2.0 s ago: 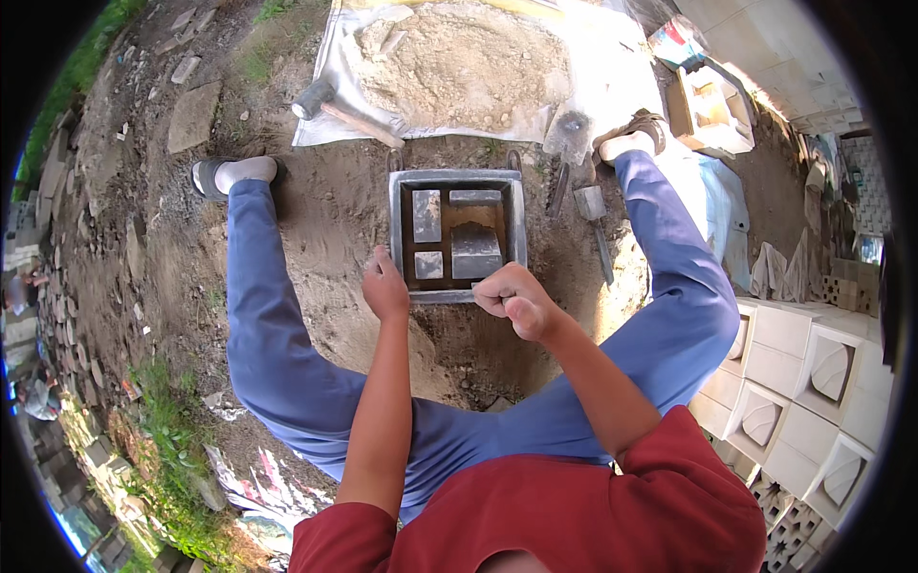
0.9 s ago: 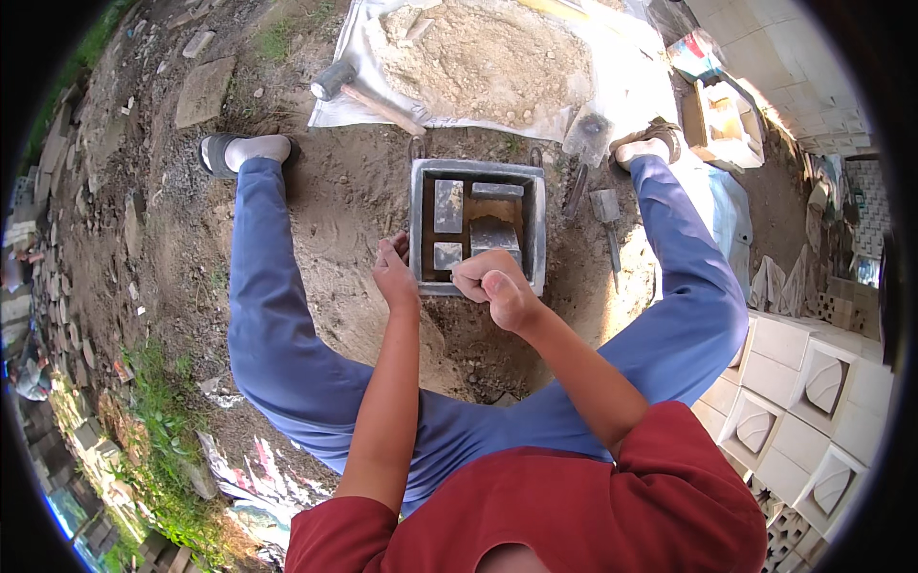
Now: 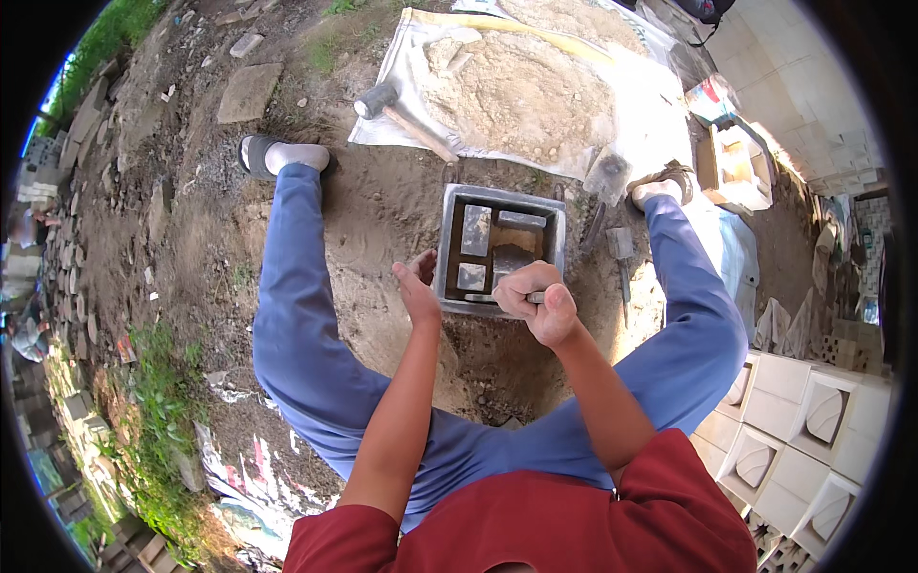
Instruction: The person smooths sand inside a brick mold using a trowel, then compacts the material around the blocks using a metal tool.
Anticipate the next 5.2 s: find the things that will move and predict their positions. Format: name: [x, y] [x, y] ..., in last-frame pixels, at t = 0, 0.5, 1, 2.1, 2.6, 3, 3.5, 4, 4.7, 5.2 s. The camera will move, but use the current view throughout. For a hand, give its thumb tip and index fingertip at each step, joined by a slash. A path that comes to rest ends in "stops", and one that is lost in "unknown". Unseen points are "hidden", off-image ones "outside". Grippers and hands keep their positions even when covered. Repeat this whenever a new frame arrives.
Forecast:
flat metal tamping bar: [492, 298] [554, 302] [537, 292] [524, 295] [502, 294] [476, 299] [463, 291] [456, 289] stops
left hand: [392, 261]/[429, 249] [426, 252]/[434, 270] [424, 251]/[432, 272] [431, 256]/[442, 268] [412, 258]/[439, 245] [386, 267]/[421, 249] [392, 267]/[432, 248] stops
right hand: [556, 286]/[539, 304] [633, 315]/[596, 323] [576, 302]/[563, 312] [580, 302]/[567, 318] [547, 300]/[546, 313] [515, 298]/[523, 318] [509, 301]/[511, 315] [494, 285]/[497, 306] [506, 296]/[504, 312] [498, 293]/[502, 309]

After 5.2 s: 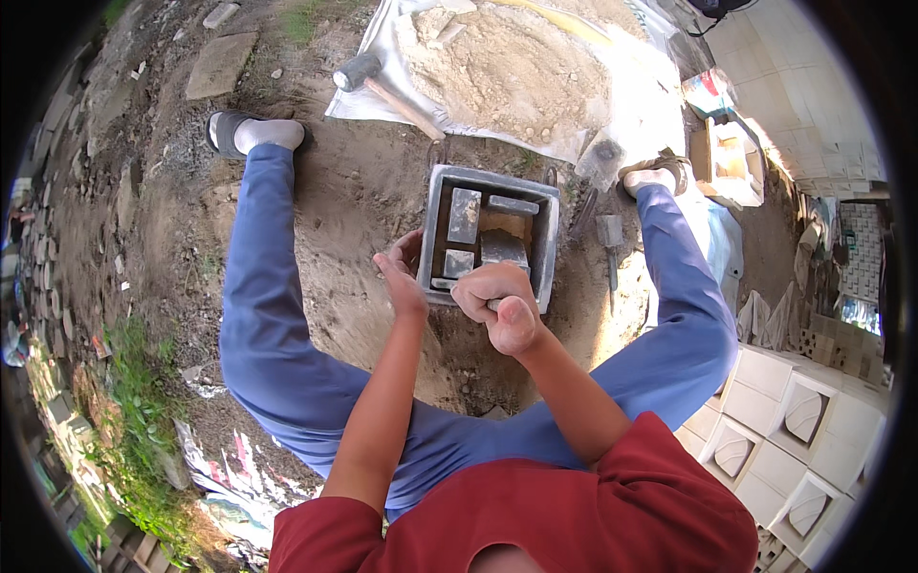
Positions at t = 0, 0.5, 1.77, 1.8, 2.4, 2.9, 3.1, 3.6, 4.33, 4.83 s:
flat metal tamping bar: [450, 285] [443, 284] [446, 275] [447, 274] [444, 278] [458, 279] [462, 275] [462, 276] [468, 284] [468, 291]
right hand: [503, 302]/[499, 309] [497, 286]/[496, 302] [495, 272]/[494, 287] [496, 270]/[495, 286] [482, 280]/[485, 293] [513, 276]/[505, 293] [518, 270]/[512, 288] [519, 284]/[510, 293] [513, 297]/[512, 308] [503, 304]/[505, 313]

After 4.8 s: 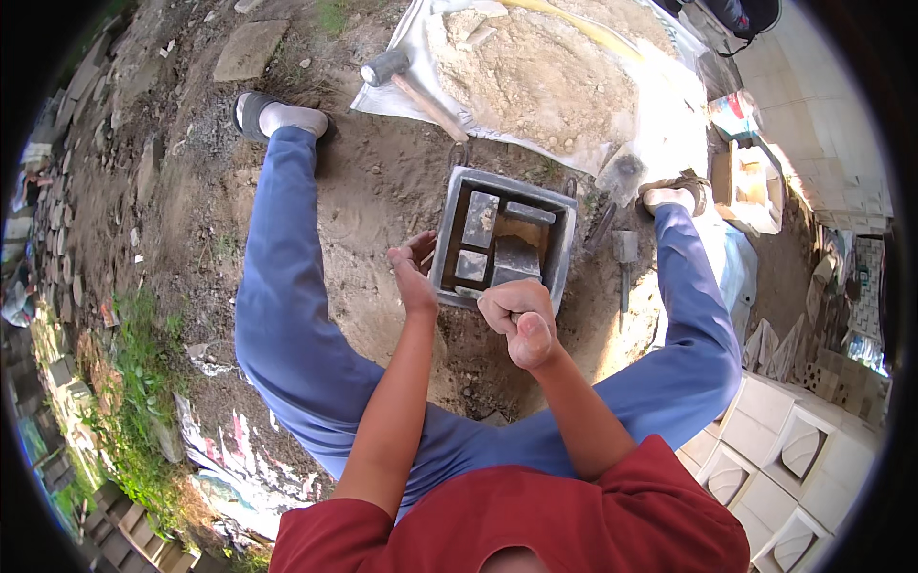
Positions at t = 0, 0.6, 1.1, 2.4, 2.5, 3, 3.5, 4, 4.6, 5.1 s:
flat metal tamping bar: [475, 295] [475, 293] [569, 310] [502, 307] [493, 306] [478, 298] [523, 299] [521, 294] [506, 287] [481, 289]
left hand: [387, 248]/[428, 234] [388, 245]/[429, 231] [400, 236]/[424, 243] [410, 235]/[433, 244] [407, 236]/[431, 246] [411, 234]/[434, 248] [410, 234]/[426, 248] [414, 235]/[425, 251] [411, 236]/[423, 251] [395, 245]/[430, 241]
right hand: [507, 311]/[510, 320] [511, 316]/[511, 318] [659, 351]/[619, 349] [553, 322]/[544, 327] [541, 315]/[538, 326] [510, 291]/[516, 310] [564, 308]/[557, 321] [541, 314]/[546, 323] [538, 294]/[539, 314] [508, 285]/[515, 308]

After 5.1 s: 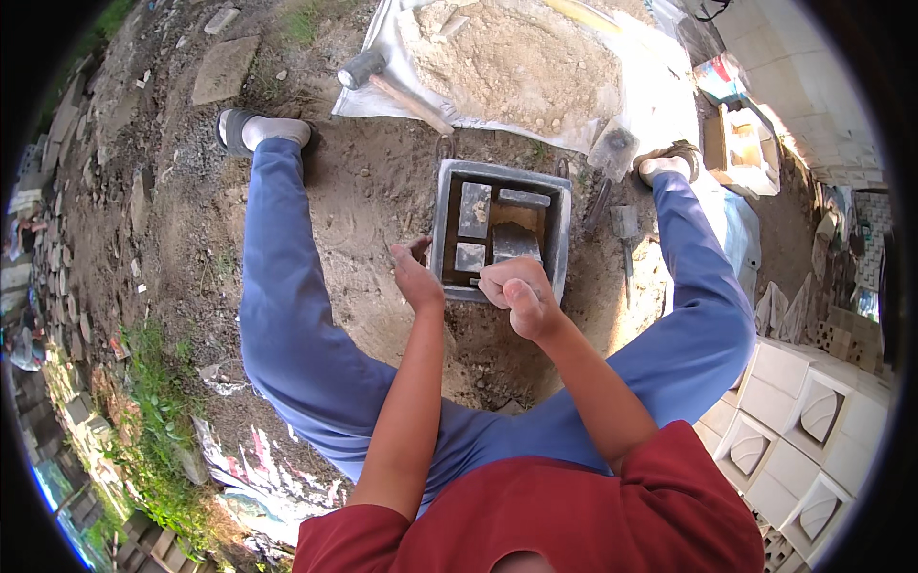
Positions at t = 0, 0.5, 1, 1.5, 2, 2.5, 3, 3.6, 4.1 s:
flat metal tamping bar: [479, 284] [463, 280] [455, 277] [457, 277] [461, 272] [467, 273] [454, 278] [490, 275] [503, 286]
left hand: [391, 246]/[426, 237] [374, 259]/[416, 233] [375, 257]/[416, 234] [374, 258]/[413, 234] [375, 256]/[414, 236] [378, 252]/[417, 232] [374, 254]/[413, 233] [399, 241]/[420, 250] [394, 244]/[423, 252]
right hand: [506, 277]/[516, 299] [481, 268]/[499, 290] [478, 277]/[491, 292] [465, 266]/[479, 288] [469, 256]/[479, 284] [483, 258]/[494, 283] [482, 251]/[491, 280] [528, 275]/[525, 292] [555, 284]/[548, 301]

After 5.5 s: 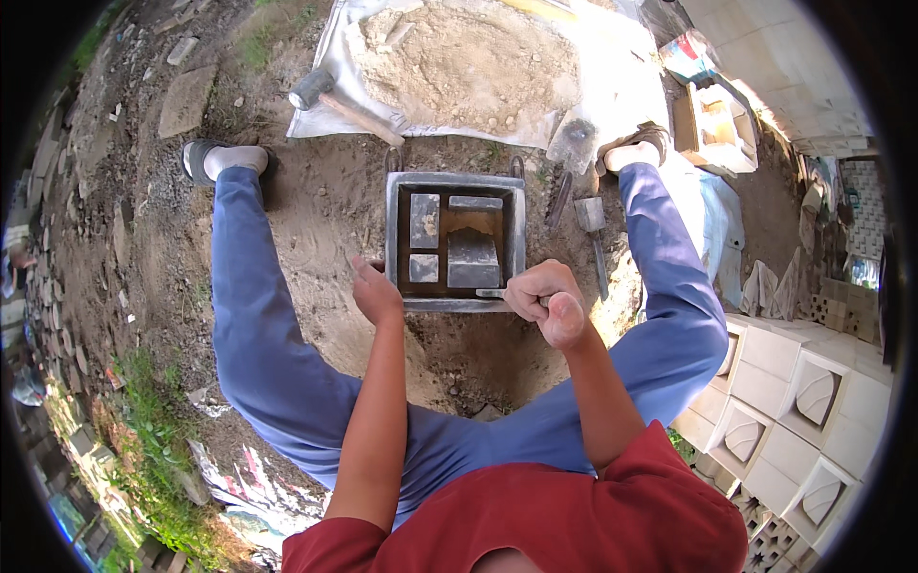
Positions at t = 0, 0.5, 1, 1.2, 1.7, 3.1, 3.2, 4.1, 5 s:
flat metal tamping bar: [501, 294] [485, 292] [477, 296] [485, 296] [466, 297] [496, 297] [492, 299] [482, 295] [449, 291]
right hand: [559, 300]/[547, 310] [526, 307]/[527, 312] [504, 311]/[515, 309] [517, 321]/[527, 318] [494, 317]/[513, 318] [548, 293]/[543, 309] [527, 288]/[532, 305] [503, 299]/[521, 310] [471, 290]/[490, 300]

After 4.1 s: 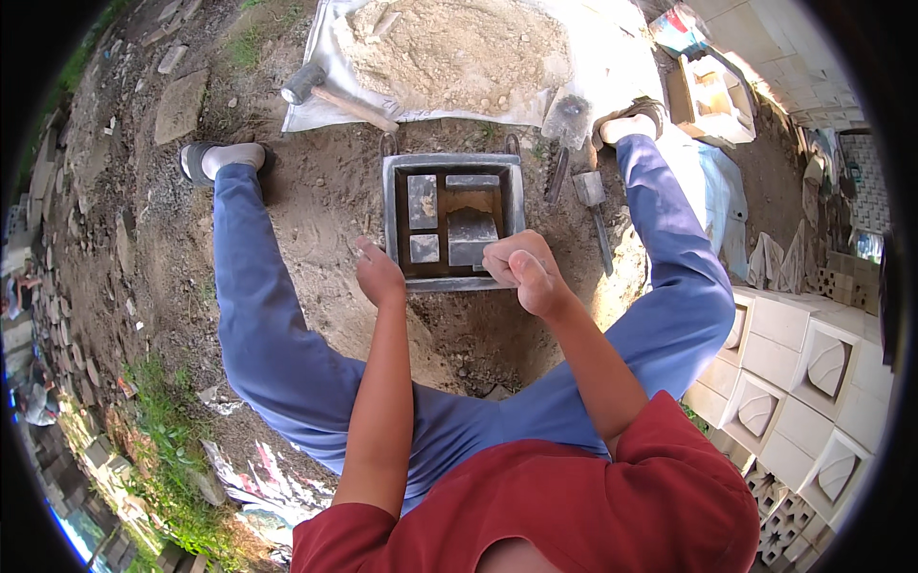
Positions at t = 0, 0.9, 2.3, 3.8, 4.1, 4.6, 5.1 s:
flat metal tamping bar: [483, 268] [450, 265] [401, 273] [394, 271] [393, 265] [401, 261] [413, 272]
left hand: [361, 237]/[385, 255] [366, 234]/[389, 255] [342, 259]/[374, 236] [343, 261]/[374, 234] [342, 265]/[373, 240] [345, 262]/[373, 242] [346, 258]/[371, 238]
right hand: [504, 270]/[524, 282] [470, 261]/[492, 274] [409, 261]/[438, 275] [419, 245]/[448, 267] [419, 244]/[450, 266] [426, 235]/[450, 264] [441, 270]/[465, 280]

